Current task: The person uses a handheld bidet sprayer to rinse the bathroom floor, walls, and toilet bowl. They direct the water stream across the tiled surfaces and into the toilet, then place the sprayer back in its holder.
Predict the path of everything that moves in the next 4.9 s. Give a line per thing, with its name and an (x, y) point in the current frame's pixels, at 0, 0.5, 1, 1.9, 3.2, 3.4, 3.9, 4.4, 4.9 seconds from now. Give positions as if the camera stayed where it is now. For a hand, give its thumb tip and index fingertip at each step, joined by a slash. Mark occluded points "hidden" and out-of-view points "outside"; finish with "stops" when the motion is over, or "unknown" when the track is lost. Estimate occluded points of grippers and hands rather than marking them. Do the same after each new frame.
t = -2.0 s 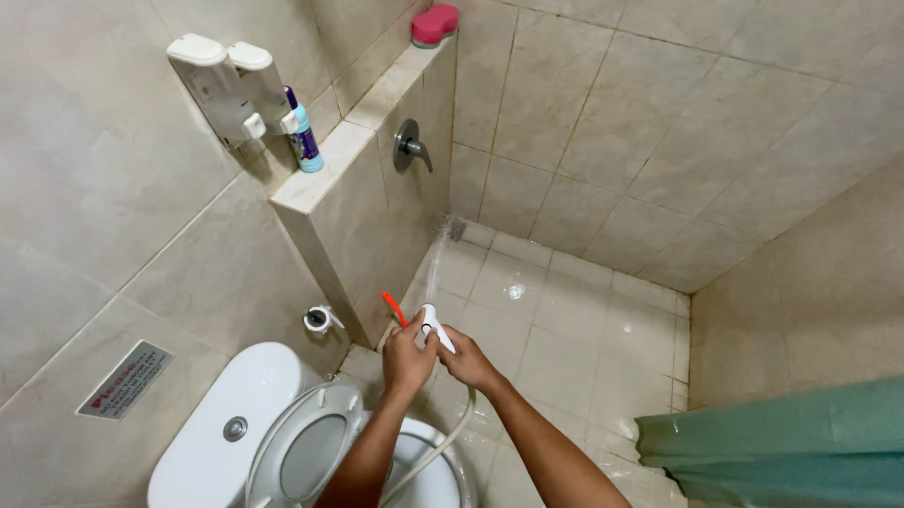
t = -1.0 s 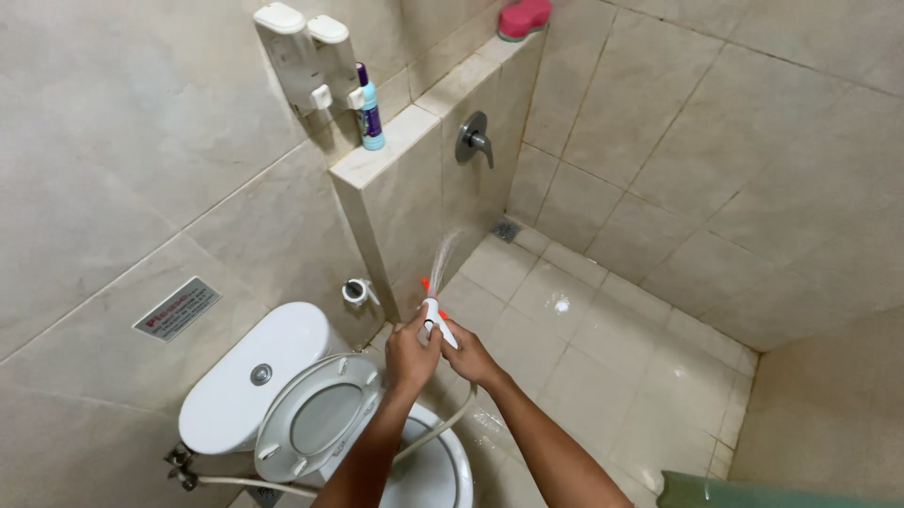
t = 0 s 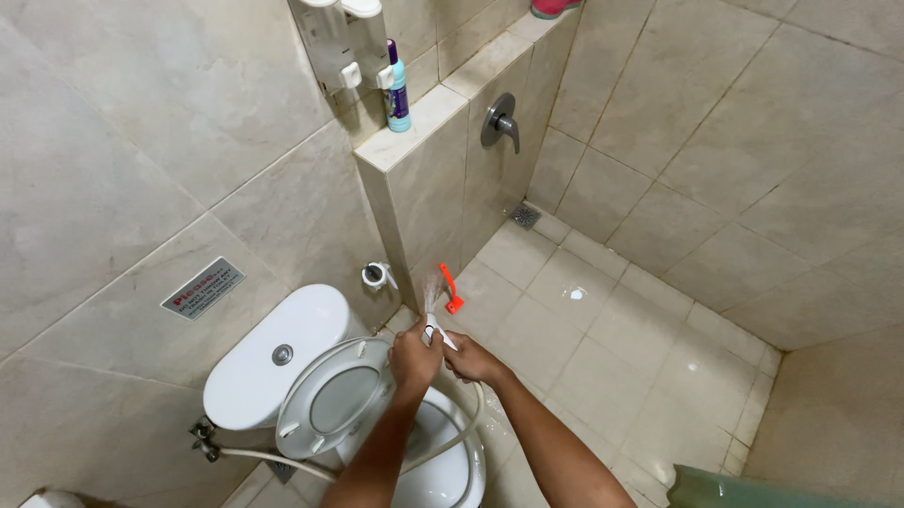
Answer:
white handheld bidet sprayer with hose: (435, 330) (441, 332) (461, 313) (496, 275) (445, 237) (441, 230) (440, 228) (446, 226) (467, 238)
left hand: (438, 332)/(425, 315) (443, 336)/(431, 318) (462, 321)/(450, 295) (493, 289)/(487, 258) (438, 261)/(428, 220) (436, 255)/(425, 216) (435, 253)/(423, 213) (440, 248)/(431, 209) (462, 258)/(456, 221)
right hand: (436, 342)/(429, 342) (440, 344)/(433, 342) (456, 331)/(452, 319) (487, 293)/(486, 279) (439, 258)/(442, 231) (436, 251)/(439, 225) (435, 252)/(440, 224) (440, 248)/(446, 221) (458, 258)/(462, 233)

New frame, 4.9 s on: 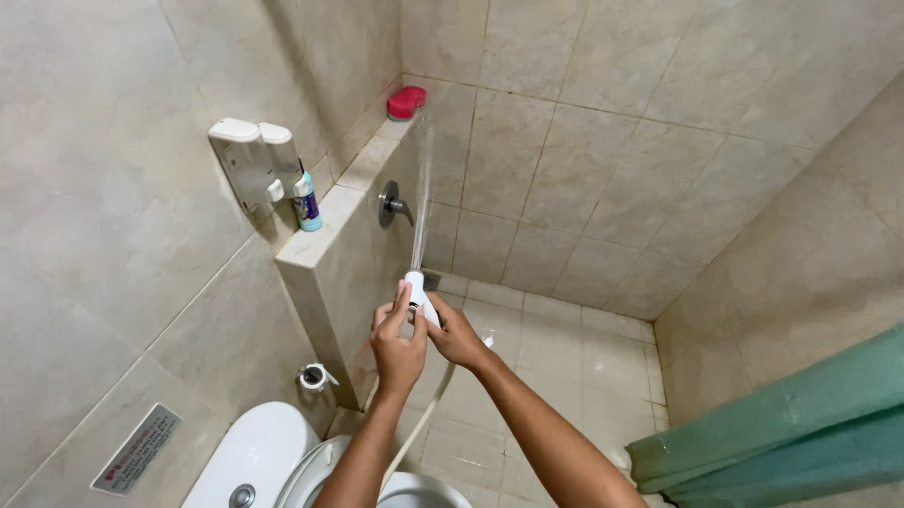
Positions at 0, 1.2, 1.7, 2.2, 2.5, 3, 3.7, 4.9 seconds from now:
white handheld bidet sprayer with hose: (420, 295) (488, 309) (505, 312) (528, 320) (544, 329) (549, 334) (536, 330) (454, 306)
left hand: (422, 312)/(409, 282) (484, 319)/(480, 292) (502, 321)/(499, 294) (524, 328)/(525, 302) (543, 337)/(544, 309) (546, 344)/(548, 314) (534, 338)/(533, 310) (454, 315)/(446, 293)
right hand: (416, 314)/(411, 294) (479, 326)/(477, 310) (496, 327)/(494, 312) (518, 335)/(517, 321) (532, 344)/(533, 332) (536, 348)/(537, 336) (524, 347)/(521, 341) (451, 323)/(445, 319)

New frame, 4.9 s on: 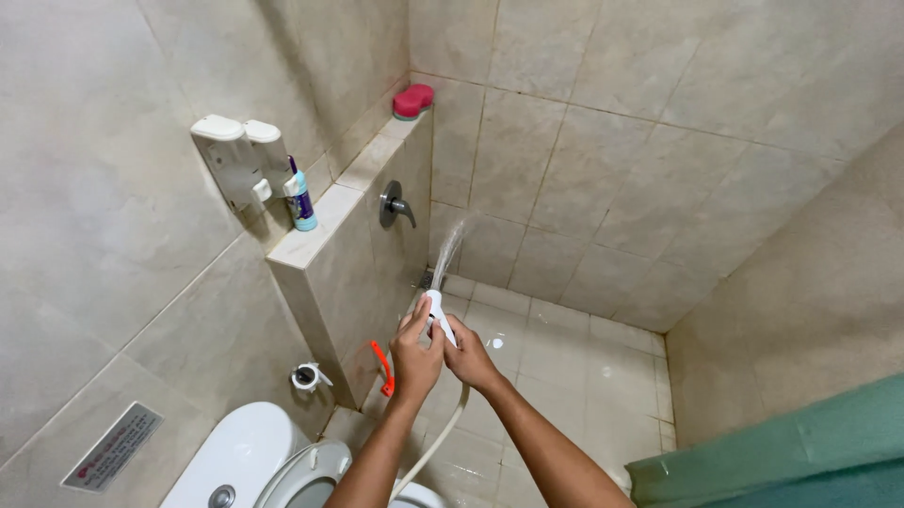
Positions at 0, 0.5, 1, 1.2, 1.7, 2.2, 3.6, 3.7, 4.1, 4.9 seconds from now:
white handheld bidet sprayer with hose: (438, 312) (405, 301) (397, 294) (398, 293) (403, 294) (412, 297) (413, 307) (413, 307) (410, 310) (424, 316)
left hand: (436, 321)/(429, 298) (406, 310)/(394, 288) (400, 305)/(387, 280) (402, 306)/(388, 280) (407, 307)/(396, 282) (414, 310)/(403, 285) (413, 327)/(405, 299) (414, 327)/(407, 300) (411, 332)/(403, 305) (424, 336)/(418, 309)
right hand: (435, 329)/(430, 325) (404, 317)/(394, 308) (397, 309)/(387, 307) (398, 309)/(387, 305) (403, 310)/(391, 302) (408, 313)/(397, 301) (409, 325)/(401, 312) (410, 327)/(401, 310) (409, 331)/(401, 313) (421, 338)/(413, 317)

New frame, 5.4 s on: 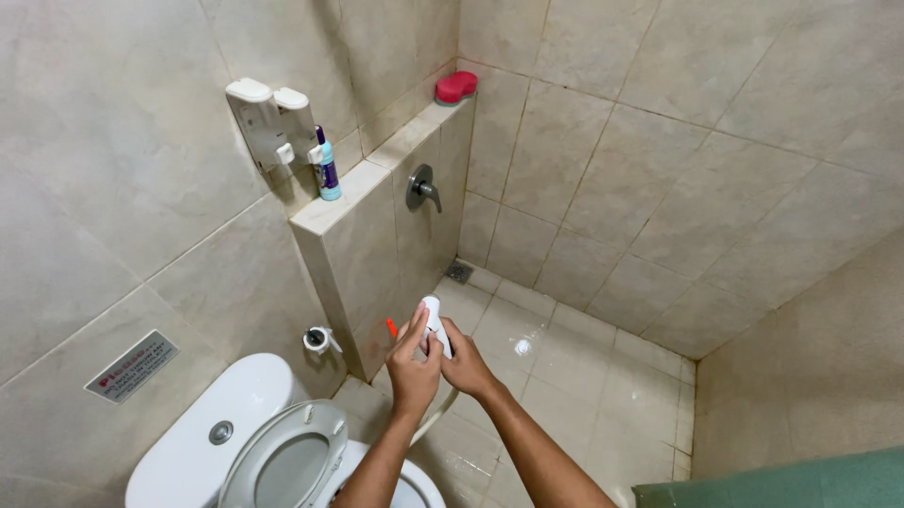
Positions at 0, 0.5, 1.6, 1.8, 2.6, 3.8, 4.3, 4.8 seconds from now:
white handheld bidet sprayer with hose: (435, 320) (435, 342) (471, 369) (480, 345) (456, 346) (398, 392) (360, 376) (324, 364)
left hand: (434, 335)/(426, 308) (437, 354)/(425, 329) (483, 379)/(467, 358) (494, 353)/(478, 335) (468, 345)/(451, 332) (402, 393)/(380, 392) (364, 377)/(343, 375) (324, 368)/(303, 364)
right hand: (429, 336)/(425, 325) (435, 365)/(431, 338) (472, 388)/(461, 367) (481, 370)/(471, 346) (463, 367)/(448, 355) (409, 400)/(389, 397) (375, 384)/(361, 384) (334, 372)/(322, 371)

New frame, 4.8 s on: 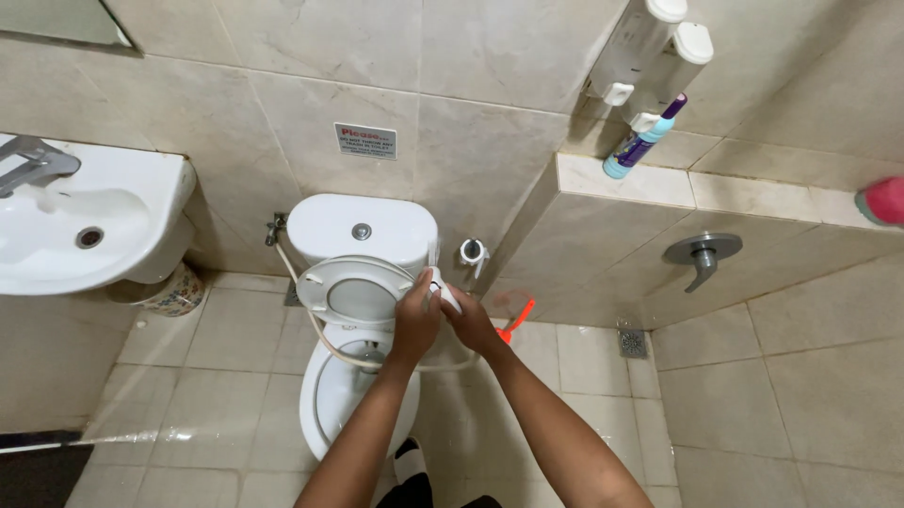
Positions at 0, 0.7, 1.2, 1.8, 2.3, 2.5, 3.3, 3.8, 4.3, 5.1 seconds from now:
white handheld bidet sprayer with hose: (441, 288) (402, 273) (409, 287) (424, 338) (411, 377) (404, 398) (400, 489) (413, 489) (447, 461) outside
left hand: (435, 292)/(430, 271) (397, 283)/(386, 261) (409, 300)/(389, 279) (425, 350)/(405, 335) (413, 392)/(390, 380) (407, 415)/(383, 403) outside/(373, 500) (420, 507)/(388, 495) (459, 477)/(428, 472) outside
right hand: (439, 301)/(436, 289) (406, 290)/(401, 267) (414, 302)/(402, 283) (432, 347)/(413, 337) (419, 386)/(402, 371) (414, 405)/(397, 389) (414, 499)/(392, 485) (428, 500)/(404, 484) (463, 467)/(438, 461) outside

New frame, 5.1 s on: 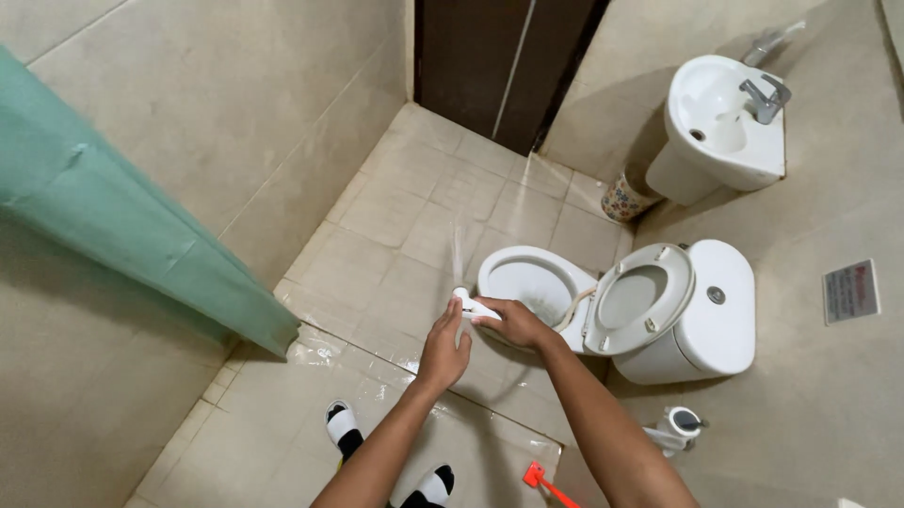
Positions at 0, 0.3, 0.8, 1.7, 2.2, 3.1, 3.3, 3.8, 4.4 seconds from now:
white handheld bidet sprayer with hose: (470, 306) (448, 306) (444, 312) (429, 297) (412, 235) (426, 173) (445, 163) (453, 175) (433, 204)
left hand: (465, 333)/(456, 296) (445, 337)/(434, 303) (442, 336)/(431, 302) (441, 325)/(425, 287) (425, 268)/(408, 226) (441, 207)/(421, 167) (461, 196)/(439, 154) (477, 207)/(450, 170) (461, 236)/(431, 206)
right hand: (474, 320)/(470, 301) (452, 322)/(447, 301) (449, 327)/(442, 306) (439, 314)/(431, 292) (422, 252)/(415, 232) (436, 193)/(426, 170) (452, 183)/(441, 162) (465, 194)/(451, 173) (448, 219)/(432, 200)

